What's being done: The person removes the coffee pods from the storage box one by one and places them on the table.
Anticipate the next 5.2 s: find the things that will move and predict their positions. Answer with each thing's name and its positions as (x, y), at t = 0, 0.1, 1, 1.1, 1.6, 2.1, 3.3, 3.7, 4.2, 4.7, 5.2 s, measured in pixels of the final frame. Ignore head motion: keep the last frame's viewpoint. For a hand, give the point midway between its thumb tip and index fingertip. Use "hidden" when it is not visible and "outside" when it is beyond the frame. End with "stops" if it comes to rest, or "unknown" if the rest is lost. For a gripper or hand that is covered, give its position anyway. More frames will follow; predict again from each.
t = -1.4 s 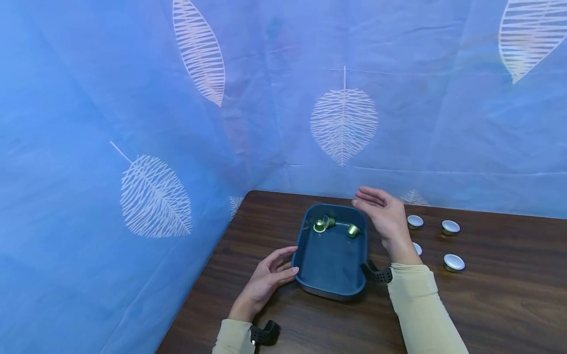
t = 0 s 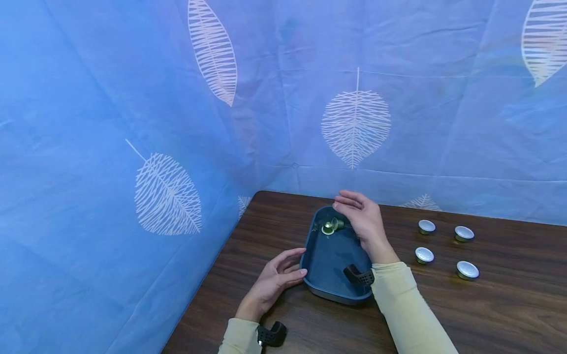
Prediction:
right hand: (343, 198) (342, 197) (336, 212) (336, 213) (333, 215) (339, 210) (342, 218) (341, 221) (340, 224) (340, 231) (336, 235)

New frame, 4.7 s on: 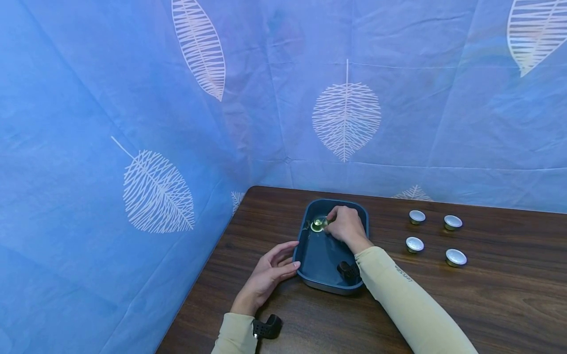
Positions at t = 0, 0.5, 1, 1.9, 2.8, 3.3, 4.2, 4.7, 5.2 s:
green coffee pod with silver lid: (326, 224) (325, 226) (324, 227) (321, 217) (319, 212) (319, 212) (320, 212) (330, 205) (354, 208)
right hand: (333, 224) (329, 228) (328, 231) (328, 219) (326, 213) (326, 212) (326, 213) (335, 206) (357, 208)

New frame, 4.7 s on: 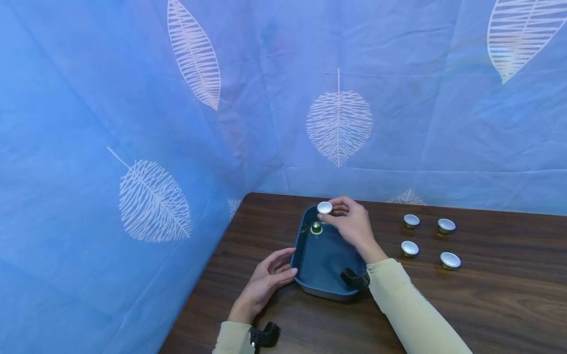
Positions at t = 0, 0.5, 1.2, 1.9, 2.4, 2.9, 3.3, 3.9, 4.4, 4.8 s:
green coffee pod with silver lid: (325, 209) (349, 212) (381, 216) (457, 217) (478, 228) (477, 241) (471, 244) stops
right hand: (330, 210) (352, 212) (387, 217) (460, 218) (480, 230) (482, 241) (479, 244) (492, 234) (502, 215) (468, 208)

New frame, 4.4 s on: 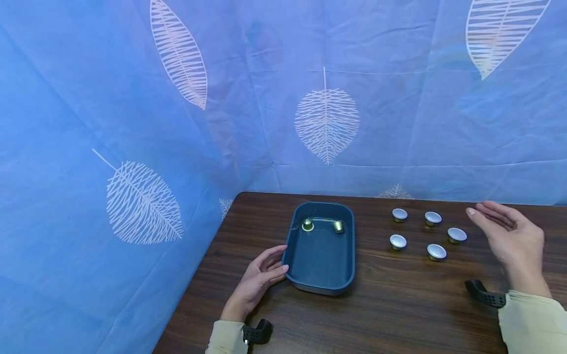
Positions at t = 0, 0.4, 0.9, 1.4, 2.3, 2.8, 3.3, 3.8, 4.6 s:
right hand: (483, 206) (451, 201) (409, 195) (384, 194) (338, 193) (332, 196) (324, 204) (323, 212) (327, 213)

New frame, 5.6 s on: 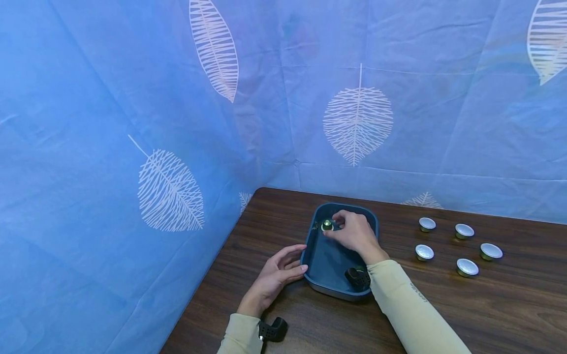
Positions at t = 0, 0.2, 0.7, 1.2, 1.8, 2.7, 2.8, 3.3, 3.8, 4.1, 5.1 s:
green coffee pod with silver lid: (327, 225) (327, 225) (327, 227) (328, 234) (326, 221) (330, 217) (330, 216) (333, 212) (340, 207) (345, 204) (408, 204)
green coffee pod with silver lid: (338, 225) (337, 225) hidden hidden hidden hidden hidden hidden (328, 235) stops
right hand: (336, 225) (337, 224) (332, 225) (333, 234) (334, 218) (337, 215) (337, 214) (339, 211) (347, 206) (352, 203) (416, 204)

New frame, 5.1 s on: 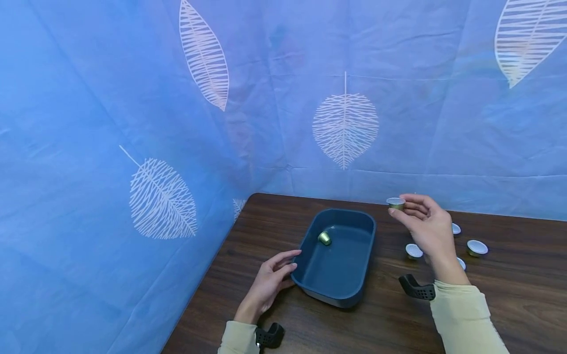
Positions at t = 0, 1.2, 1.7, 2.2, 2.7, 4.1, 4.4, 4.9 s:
green coffee pod with silver lid: (395, 204) (466, 216) (436, 222) (393, 243) (390, 252) stops
right hand: (403, 204) (470, 215) (438, 220) (397, 243) (396, 251) (429, 215) unknown

